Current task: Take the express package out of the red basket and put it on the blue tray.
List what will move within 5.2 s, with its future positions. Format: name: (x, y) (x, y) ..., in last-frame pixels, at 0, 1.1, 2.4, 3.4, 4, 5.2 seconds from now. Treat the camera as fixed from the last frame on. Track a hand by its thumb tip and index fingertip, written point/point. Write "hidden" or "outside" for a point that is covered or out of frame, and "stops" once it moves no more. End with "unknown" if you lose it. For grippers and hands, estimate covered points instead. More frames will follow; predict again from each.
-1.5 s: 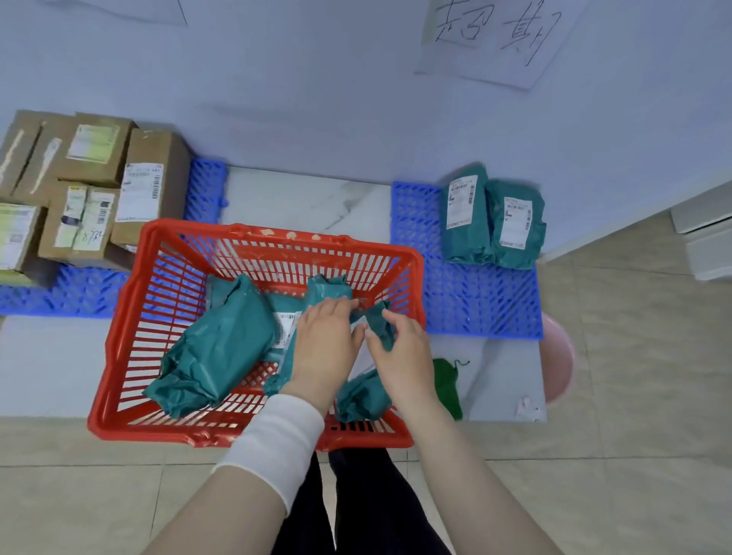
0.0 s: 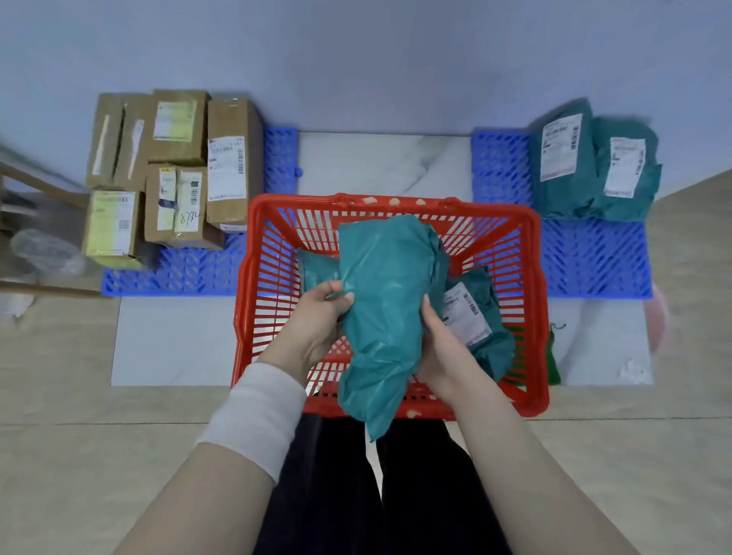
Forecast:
teal mailer package: (387, 309) (612, 297) (631, 147) (629, 156) stops
teal package with handwritten label: (439, 269) (439, 269) (439, 269) (439, 269) (439, 269) (441, 311)
left hand: (353, 297)/(359, 288) (576, 268)/(570, 256) (617, 174)/(601, 148) (518, 294)/(510, 264) (414, 323)/(410, 294) (435, 293)/(427, 300)
right hand: (416, 295)/(391, 306) (664, 307)/(617, 302) (637, 167)/(652, 164) (542, 296)/(557, 256) (442, 321)/(465, 296) (455, 308)/(473, 287)

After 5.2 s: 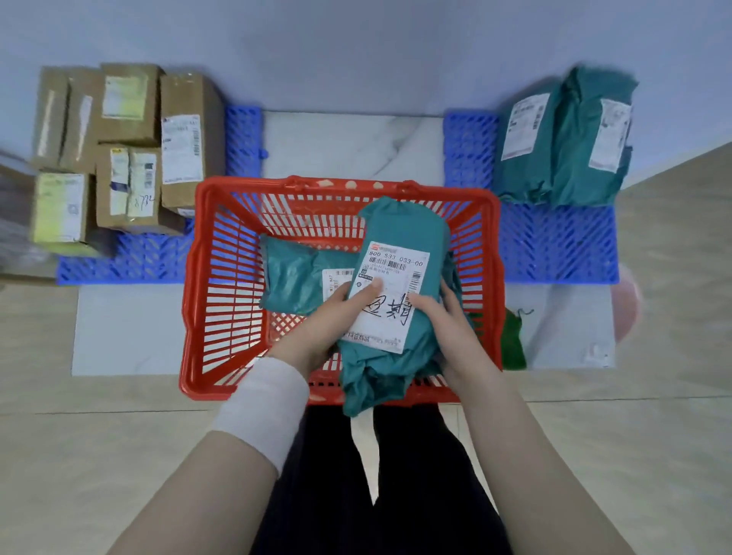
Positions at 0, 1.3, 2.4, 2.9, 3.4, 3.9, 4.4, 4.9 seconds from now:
teal package with handwritten label: (395, 298) (517, 147) (495, 147) stops
crumpled teal mailer package: (451, 284) (451, 284) (451, 284) (451, 284) (451, 284) (418, 303) (421, 304) (664, 253)
left hand: (382, 279)/(380, 286) (496, 157)/(485, 149) (549, 231)/(546, 210) (419, 311)/(416, 285) (406, 327)/(394, 308) (419, 313)/(414, 323) (418, 302)/(405, 297) (623, 261)/(581, 244)
right hand: (404, 295)/(428, 272) (518, 158)/(537, 136) (572, 229)/(570, 205) (462, 327)/(469, 298) (432, 332)/(452, 304) (426, 307)/(449, 283) (452, 301)/(481, 278) (649, 280)/(654, 264)

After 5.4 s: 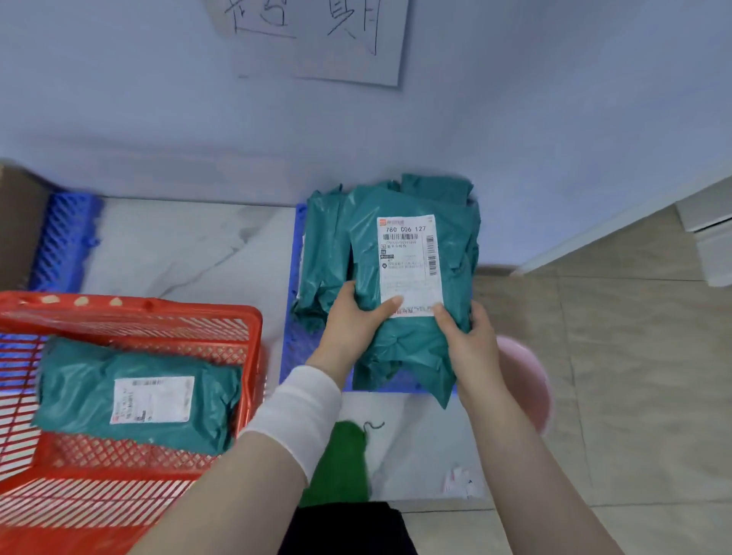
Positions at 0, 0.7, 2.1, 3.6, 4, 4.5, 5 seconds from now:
crumpled teal mailer package: (412, 280) (404, 227) stops
long teal mailer package: (137, 397) (137, 397) (137, 397) outside outside outside (407, 435)
left hand: (401, 298)/(377, 283) (394, 238)/(368, 223) (17, 496)/(27, 438) outside (80, 487)/(107, 468) (296, 473)/(293, 442) (358, 409)/(356, 404)
right hand: (432, 306)/(443, 294) (428, 243)/(455, 228) (88, 511)/(151, 439) (39, 489)/(168, 441) outside outside/(389, 550) (482, 460)/(495, 445)

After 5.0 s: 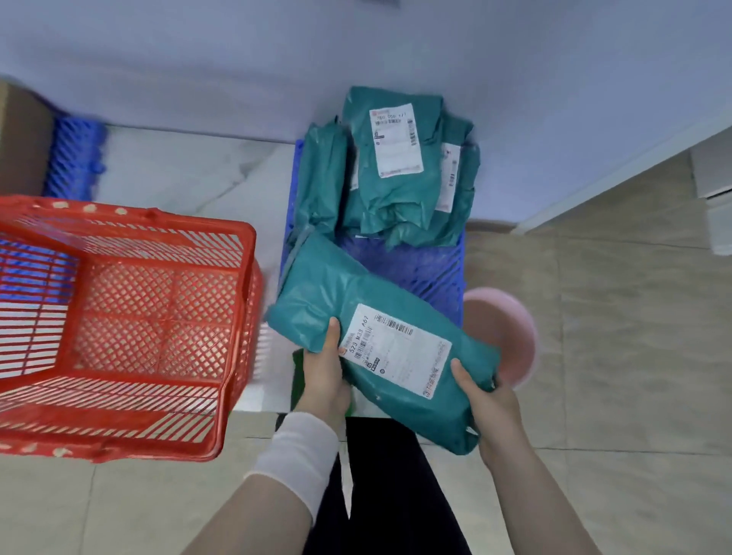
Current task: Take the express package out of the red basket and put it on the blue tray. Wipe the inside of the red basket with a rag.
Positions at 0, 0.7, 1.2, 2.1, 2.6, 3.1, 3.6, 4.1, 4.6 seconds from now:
long teal mailer package: (383, 341) (375, 276) (377, 292) stops
green rag: (299, 378) (299, 378) (299, 378) (299, 378) (311, 409) outside outside outside outside
left hand: (341, 318)/(341, 318) (352, 295)/(344, 300) (342, 321)/(328, 326) (302, 390)/(286, 382) (312, 380)/(312, 381) (278, 474)/(292, 485) outside outside outside
right hand: (448, 364)/(463, 356) (426, 274)/(440, 270) (438, 316)/(452, 313) (345, 397)/(371, 385) (330, 382)/(330, 384) (343, 491)/(335, 487) outside outside (27, 497)/(7, 478)

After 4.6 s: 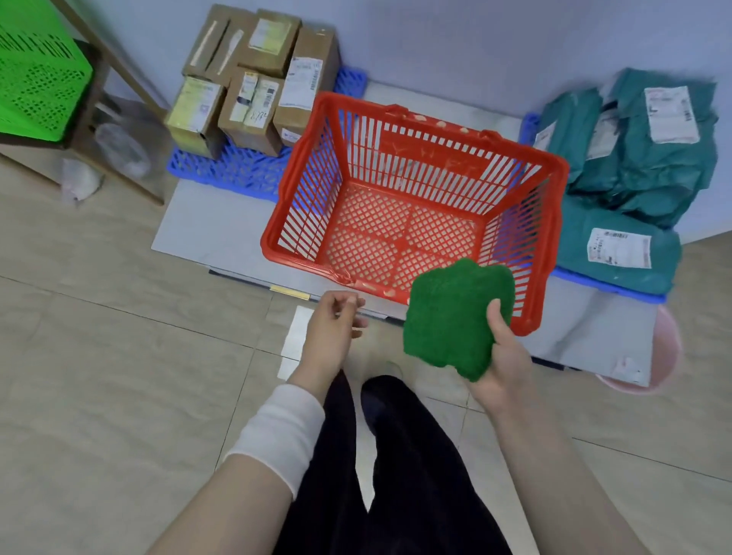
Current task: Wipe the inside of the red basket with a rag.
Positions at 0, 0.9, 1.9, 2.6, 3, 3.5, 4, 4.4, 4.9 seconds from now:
green rag: (455, 317) (357, 283) (396, 288) (452, 257) (422, 291) (359, 280) (372, 275) (349, 270) (420, 297)
red plastic basket: (412, 217) (404, 217) (402, 222) (402, 221) (403, 219) (404, 221) (405, 218) (410, 213) (403, 202)
left hand: (350, 294)/(356, 299) (321, 255)/(332, 258) (322, 252)/(332, 257) (323, 252)/(331, 255) (323, 252)/(331, 253) (322, 253)/(332, 255) (321, 253)/(331, 257) (324, 261)/(338, 264) (323, 264)/(337, 273)
right hand: (489, 298)/(460, 286) (360, 286)/(373, 276) (393, 315)/(409, 267) (456, 232)/(447, 243) (421, 304)/(436, 281) (358, 278)/(363, 258) (375, 282)/(378, 286) (348, 268)/(347, 267) (421, 295)/(417, 297)

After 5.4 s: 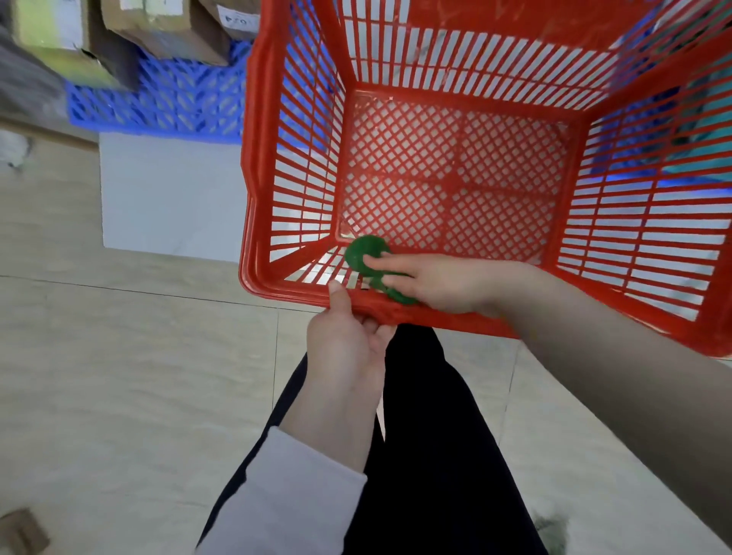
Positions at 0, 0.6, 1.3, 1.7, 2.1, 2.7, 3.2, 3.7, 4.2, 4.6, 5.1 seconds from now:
green rag: (375, 263) (349, 272) (359, 270) (500, 285) (346, 267) (537, 291) (365, 271) (534, 188) (600, 60) outside outside
red plastic basket: (486, 166) (492, 169) (497, 166) (492, 155) (493, 155) (494, 163) (499, 162) (513, 168) (515, 158) (499, 143) (493, 142)
left hand: (340, 279)/(367, 280) (338, 278)/(366, 279) (341, 278)/(369, 282) (342, 275)/(363, 281) (343, 276)/(367, 279) (340, 275)/(358, 282) (341, 280)/(371, 281) (345, 201)/(274, 238) outside outside outside
right hand: (380, 276)/(358, 260) (347, 250)/(337, 251) (360, 276)/(344, 253) (495, 296)/(483, 279) (342, 259)/(328, 254) (542, 298)/(524, 280) (371, 281)/(357, 245) (578, 160)/(516, 150) (677, 15)/outside outside outside

